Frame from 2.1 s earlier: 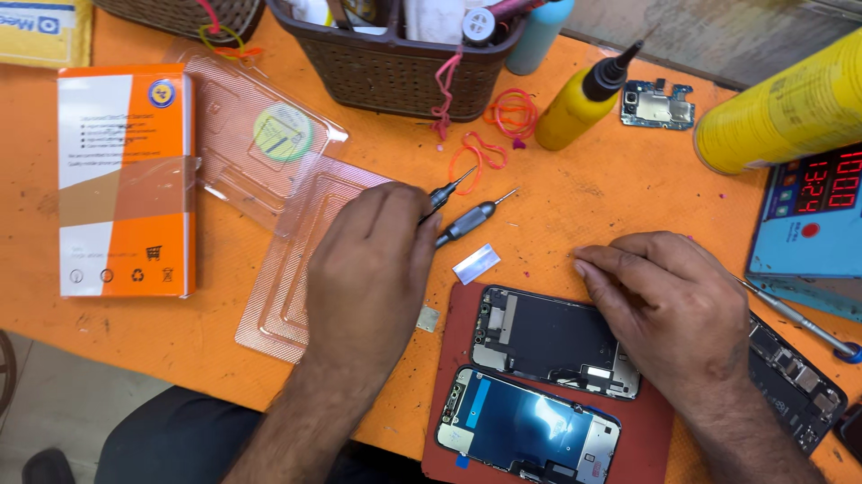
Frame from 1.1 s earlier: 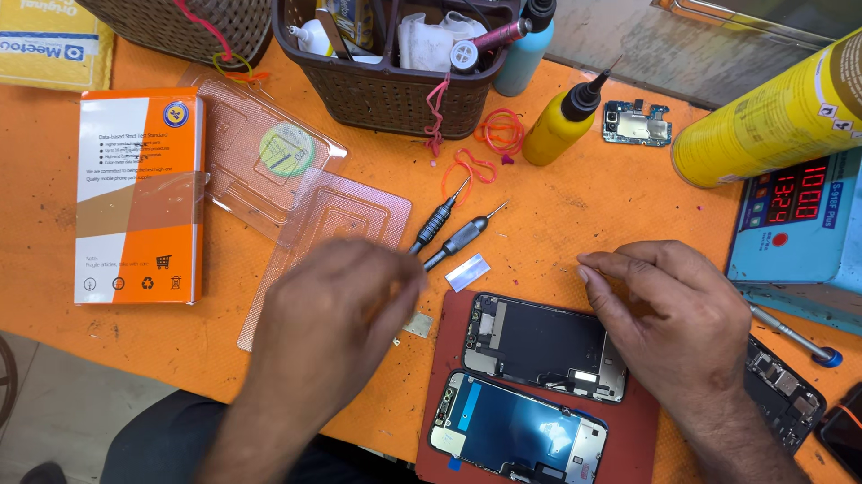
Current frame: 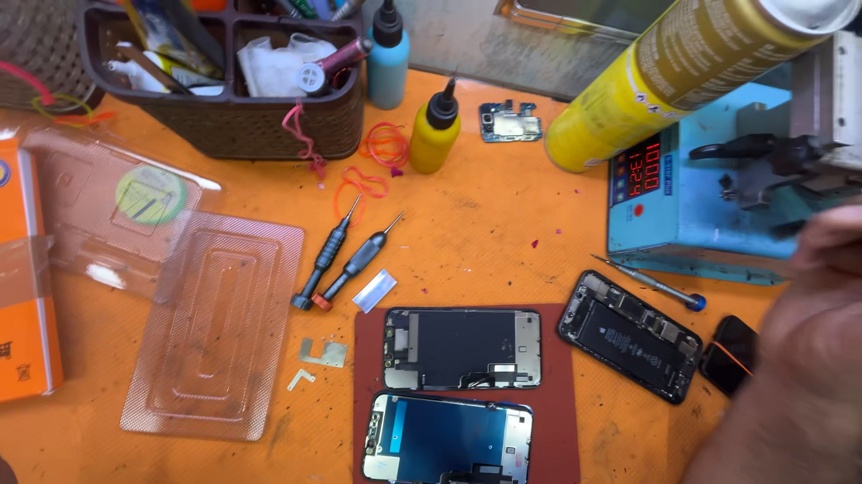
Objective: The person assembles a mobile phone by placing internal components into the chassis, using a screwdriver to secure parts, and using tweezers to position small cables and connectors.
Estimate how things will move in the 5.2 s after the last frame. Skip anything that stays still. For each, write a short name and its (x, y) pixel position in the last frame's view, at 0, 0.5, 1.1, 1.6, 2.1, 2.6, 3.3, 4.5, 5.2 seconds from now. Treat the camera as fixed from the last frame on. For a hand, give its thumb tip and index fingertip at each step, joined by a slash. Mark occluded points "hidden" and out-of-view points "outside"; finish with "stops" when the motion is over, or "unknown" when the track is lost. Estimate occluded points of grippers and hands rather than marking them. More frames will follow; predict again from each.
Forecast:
silver screwdriver with blue cap: (652, 282) (677, 279) (666, 282) (590, 398) (428, 363) (360, 357) hidden hidden hidden
left hand: (38, 285)/(35, 273) (54, 299)/(40, 293) (66, 311)/(45, 300) (376, 381)/(335, 335) (411, 386)/(395, 358) (415, 362)/(341, 303) (423, 356)/(404, 293) (430, 395)/(437, 325) (432, 409)/(430, 323)
right hand: (762, 234)/(754, 205) (684, 296)/(681, 269) (665, 300)/(676, 277) (616, 399)/(629, 373) (534, 346)/(523, 329) (497, 345)/(490, 326) (481, 376)/(461, 343) (476, 376)/(463, 335) (481, 361)/(467, 333)

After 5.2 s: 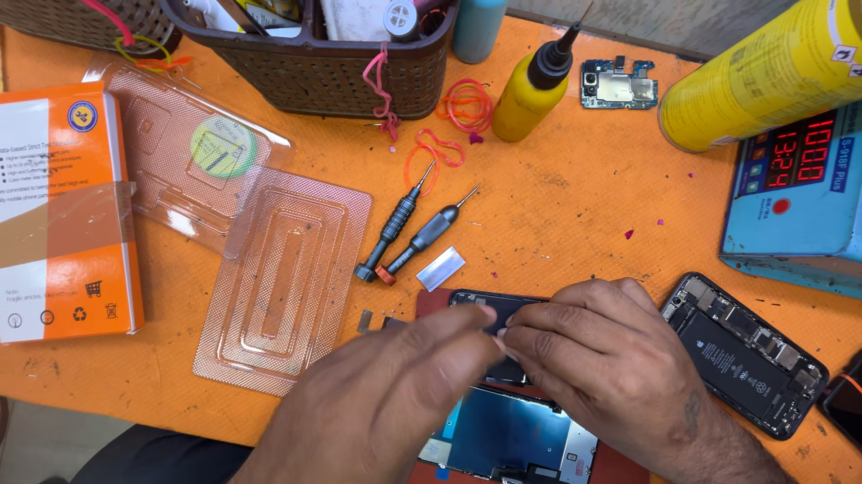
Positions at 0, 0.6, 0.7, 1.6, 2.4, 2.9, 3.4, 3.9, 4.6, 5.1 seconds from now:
left hand: (468, 430)/(471, 331) (450, 397)/(467, 326) (447, 390)/(465, 323) (449, 368)/(441, 311) (453, 358)/(434, 296) (453, 356)/(438, 294) (454, 358)/(450, 295) (439, 398)/(475, 319) (450, 362)/(433, 299) (447, 360)/(438, 296)
right hand: (522, 364)/(509, 334) (489, 396)/(478, 338) (489, 395)/(478, 337) (495, 396)/(480, 327) (502, 372)/(499, 329) stops

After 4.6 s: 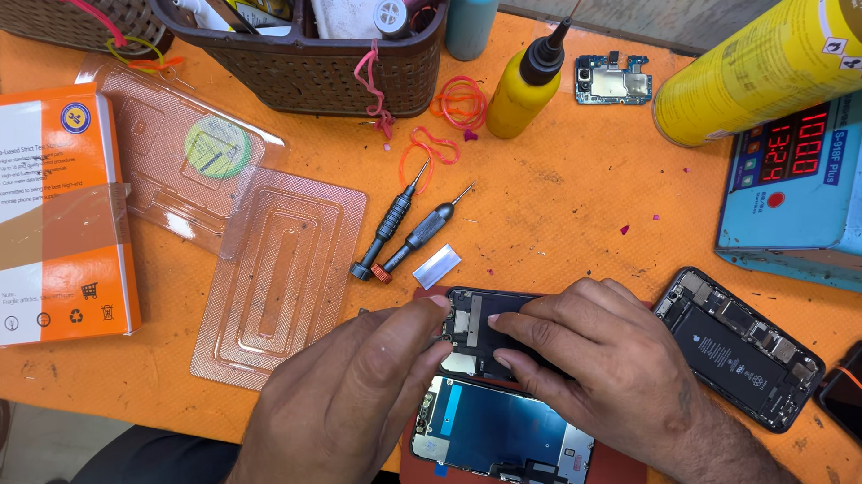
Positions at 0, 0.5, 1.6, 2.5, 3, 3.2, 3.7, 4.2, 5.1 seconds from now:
silver screwdriver with blue cap: hidden hidden (389, 348) (416, 344) (375, 354) (372, 359) (363, 354) (354, 328) (370, 321)
phone screen assembly with dark backplate: (512, 342) (512, 342) (512, 342) (512, 342) (512, 342) (512, 342) (512, 342) (512, 342) (494, 318)
left hand: (447, 357)/(428, 294) (444, 355)/(434, 291) (439, 371)/(454, 304) (458, 354)/(392, 284) (431, 350)/(355, 294) (431, 355)/(359, 303) (422, 343)/(346, 300) (401, 326)/(341, 284) (362, 353)/(347, 329)
right hand: (505, 362)/(500, 325) (503, 362)/(498, 325) (503, 363)/(500, 325) (493, 372)/(498, 344) (546, 280)/(545, 260) (538, 275)/(528, 254) (541, 270)/(526, 247) (549, 262)/(543, 240) (471, 341)/(463, 280)

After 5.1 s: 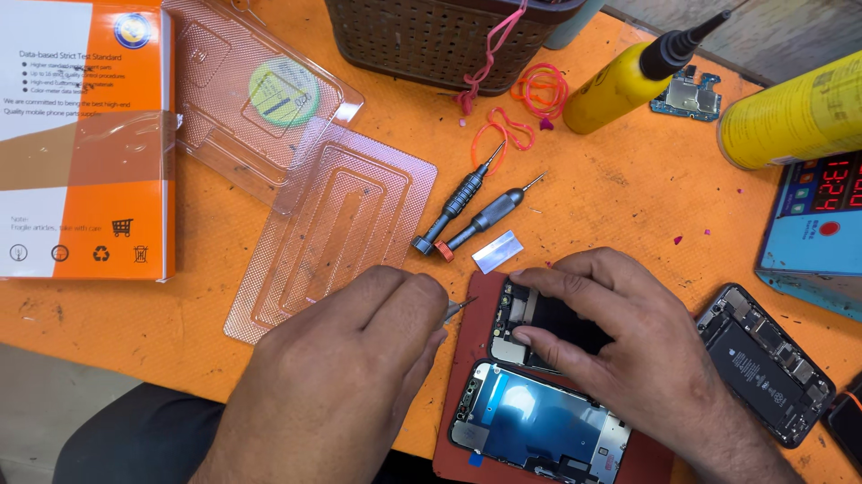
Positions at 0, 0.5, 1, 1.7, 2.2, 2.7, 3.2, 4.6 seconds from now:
silver screwdriver with blue cap: (448, 312) (443, 309) (396, 297) (406, 304) (408, 318) (409, 330) (394, 350) (416, 343)
phone screen assembly with dark backplate: (559, 323) (560, 325) (582, 349) (584, 351) (588, 353) (598, 352) (595, 350) (614, 312)
left hand: (435, 344)/(425, 318) (431, 343)/(417, 315) (344, 337)/(367, 292) (380, 373)/(373, 328) (403, 361)/(382, 328) (411, 352)/(376, 334) (398, 340)/(361, 310) (426, 341)/(401, 284)
right hand: (527, 342)/(527, 280) (519, 345)/(516, 276) (623, 376)/(629, 292) (644, 412)/(642, 315) (643, 411)/(644, 320) (646, 402)/(646, 319) (644, 413)/(637, 309) (609, 374)/(624, 248)

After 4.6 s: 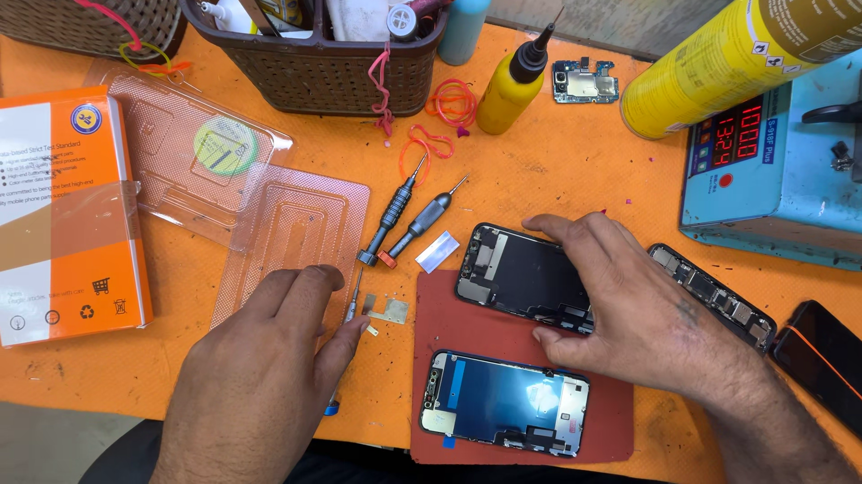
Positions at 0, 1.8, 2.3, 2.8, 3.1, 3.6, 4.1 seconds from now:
phone screen assembly with dark backplate: (536, 278) outside outside outside outside outside outside
right hand: (539, 337)/(532, 218) outside outside outside outside outside outside

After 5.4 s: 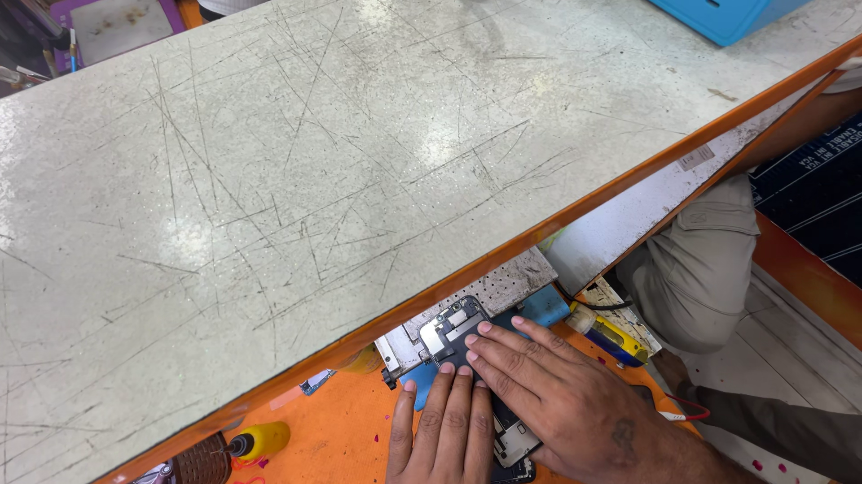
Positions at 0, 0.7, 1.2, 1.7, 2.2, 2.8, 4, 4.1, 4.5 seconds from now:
right hand: (516, 424)/(478, 357) (518, 433)/(476, 357) (511, 436)/(473, 354) (507, 433)/(470, 354) (507, 438)/(470, 356) (504, 439)/(468, 356) (507, 437)/(470, 355) stops

